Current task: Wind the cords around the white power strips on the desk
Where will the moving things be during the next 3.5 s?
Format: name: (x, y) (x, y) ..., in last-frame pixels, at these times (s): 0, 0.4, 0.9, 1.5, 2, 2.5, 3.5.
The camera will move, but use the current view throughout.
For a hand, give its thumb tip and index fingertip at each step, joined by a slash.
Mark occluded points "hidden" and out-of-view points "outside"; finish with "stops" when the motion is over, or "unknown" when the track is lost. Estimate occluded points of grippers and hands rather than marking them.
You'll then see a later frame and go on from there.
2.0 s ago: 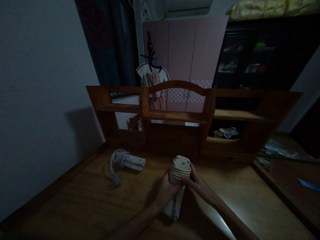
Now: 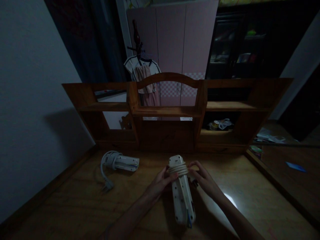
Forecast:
off-white power strip with cream cord: (182, 190) (182, 194) (183, 194) (243, 180) (243, 172) (242, 171) (238, 169)
left hand: (177, 174)/(177, 166) (180, 179)/(178, 168) (180, 178)/(179, 169) (171, 170)/(178, 177) (168, 168)/(179, 180) (168, 170)/(179, 181) (176, 175)/(177, 185)
right hand: (191, 169)/(190, 168) (183, 179)/(184, 160) (184, 174)/(183, 165) (240, 161)/(234, 158) (240, 155)/(239, 156) unknown

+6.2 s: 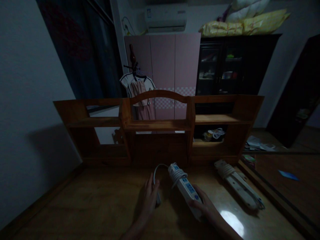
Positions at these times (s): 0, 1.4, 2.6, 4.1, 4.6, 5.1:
white power strip with blue sockets: (186, 190) (184, 190) (184, 191) (182, 190) (168, 197) (171, 219)
left hand: (157, 182)/(154, 175) (160, 196)/(161, 201) (161, 198)/(162, 203) (175, 205)/(179, 206) (166, 189)/(173, 192) (170, 205)/(178, 221)
right hand: (191, 201)/(188, 186) (191, 203)/(186, 188) (190, 204)/(185, 189) (187, 206)/(184, 189) (185, 219)/(180, 196) (185, 209)/(182, 190)

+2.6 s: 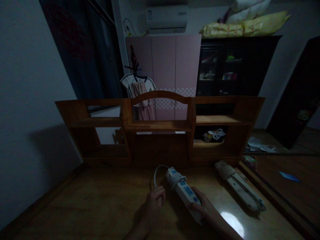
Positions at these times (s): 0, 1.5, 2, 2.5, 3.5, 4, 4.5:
white power strip with blue sockets: (185, 191) (183, 191) (169, 198) (171, 219) (159, 239) (168, 206) (152, 185)
left hand: (162, 198)/(162, 204) (176, 206)/(180, 206) (167, 189)/(174, 192) (171, 205)/(179, 222) unknown
right hand: (191, 204)/(186, 190) (188, 207)/(185, 190) (186, 219)/(181, 197) (186, 209)/(182, 191) (182, 228)/(176, 202) (204, 192)/(202, 193) (194, 207)/(195, 213)

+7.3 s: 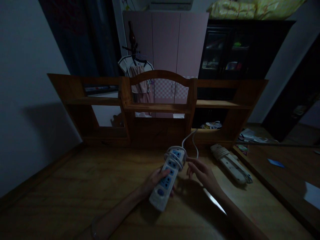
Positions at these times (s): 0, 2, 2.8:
white power strip with blue sockets: (168, 178) (164, 172) (176, 201)
left hand: (168, 170)/(173, 173) (166, 165)/(169, 169) (177, 203)/(181, 198)
right hand: (191, 164)/(187, 162) (208, 154)/(202, 151) (201, 156)/(192, 156)

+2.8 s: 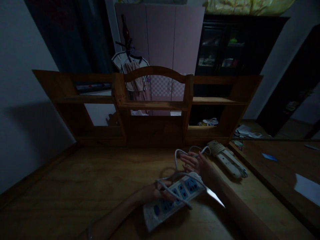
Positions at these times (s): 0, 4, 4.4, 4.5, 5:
white power strip with blue sockets: (174, 199) (169, 170) (167, 175) (164, 178) (153, 175)
left hand: (175, 200)/(178, 195) (166, 183)/(165, 169) (167, 183)/(166, 170) (163, 169)/(171, 173) (153, 160)/(171, 167)
right hand: (198, 153)/(189, 153) (182, 128)/(175, 122) (170, 155)/(155, 153) (172, 150)/(164, 149) (171, 152)/(166, 149)

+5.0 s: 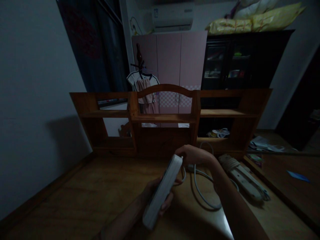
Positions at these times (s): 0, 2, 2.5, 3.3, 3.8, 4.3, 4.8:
white power strip with blue sockets: (163, 190) (164, 204) (162, 202) (153, 177) (146, 172) (163, 196) (165, 192)
right hand: (180, 166)/(175, 163) (178, 168)/(170, 162) (173, 164)/(168, 162) (170, 158)/(170, 160) (168, 146)/(170, 147) (165, 169)/(167, 170) (162, 157)/(168, 160)

